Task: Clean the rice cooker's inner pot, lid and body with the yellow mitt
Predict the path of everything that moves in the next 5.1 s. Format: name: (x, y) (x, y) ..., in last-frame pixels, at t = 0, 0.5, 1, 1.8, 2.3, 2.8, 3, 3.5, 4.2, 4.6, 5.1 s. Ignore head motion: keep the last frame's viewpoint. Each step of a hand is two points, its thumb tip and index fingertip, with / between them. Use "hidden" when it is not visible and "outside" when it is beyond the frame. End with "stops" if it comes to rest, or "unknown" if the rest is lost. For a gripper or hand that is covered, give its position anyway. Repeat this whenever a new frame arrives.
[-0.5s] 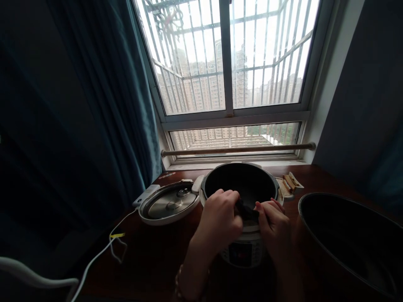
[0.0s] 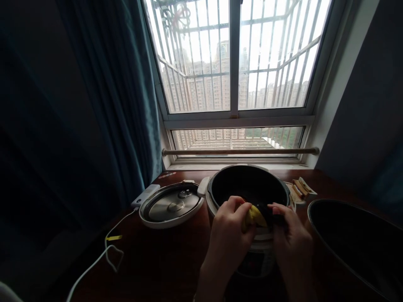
yellow cleaning mitt: (257, 216) (224, 212) (259, 220) (256, 168) (275, 193) (237, 206) (240, 201) (231, 209) (225, 174) (238, 166) (227, 177)
left hand: (249, 225)/(254, 208) (220, 225)/(220, 196) (221, 218)/(231, 206) (241, 227)/(251, 227) (240, 228)/(249, 221) (220, 212)/(228, 207) (226, 210)/(237, 206) (245, 216)/(242, 209) (223, 177)/(224, 176) (239, 168)/(238, 166) (225, 182)/(223, 181)
right hand: (276, 214)/(270, 208) (225, 201)/(236, 217) (256, 216)/(260, 226) (259, 169)/(255, 168) (280, 200)/(279, 201) (238, 215)/(235, 217) (231, 212)/(227, 211) (261, 201)/(252, 200) (260, 204)/(260, 225) stops

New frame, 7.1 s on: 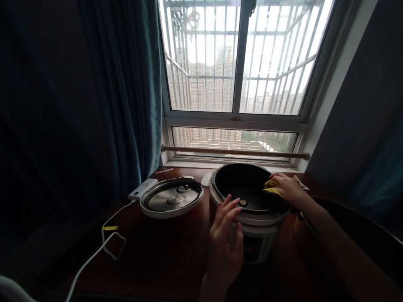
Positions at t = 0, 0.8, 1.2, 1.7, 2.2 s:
yellow cleaning mitt: (273, 186) (261, 176) (260, 209) (256, 200) (222, 237)
left hand: (237, 225)/(244, 210) (237, 218)/(240, 201) (220, 209)/(215, 199) (220, 205)/(216, 193) (207, 205)/(208, 194)
right hand: (275, 184)/(268, 183) (263, 173)/(261, 172) (269, 206)/(268, 194) (263, 199)/(264, 191) (230, 256)/(223, 257)

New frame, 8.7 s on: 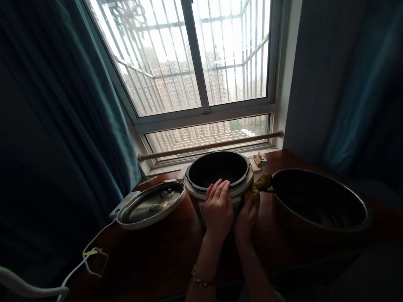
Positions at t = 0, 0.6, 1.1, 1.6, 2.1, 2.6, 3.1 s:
yellow cleaning mitt: (258, 187) (243, 154) (256, 195) (215, 194) (225, 196) (223, 208) (256, 190)
rice cooker body: (219, 190) (219, 190) (219, 190) (219, 190) (218, 194) (219, 206) (233, 211)
left hand: (226, 195)/(231, 182) (227, 193)/(230, 183) (227, 193)/(230, 182) (182, 194)/(183, 184) (172, 196)/(175, 192) (169, 199)/(171, 200) (190, 220)/(189, 231)
right hand: (252, 199)/(255, 190) (253, 168)/(248, 169) (256, 198)/(252, 195) (217, 213)/(213, 198) (193, 185)/(201, 193) (224, 199)/(235, 210) (262, 181)/(260, 193)

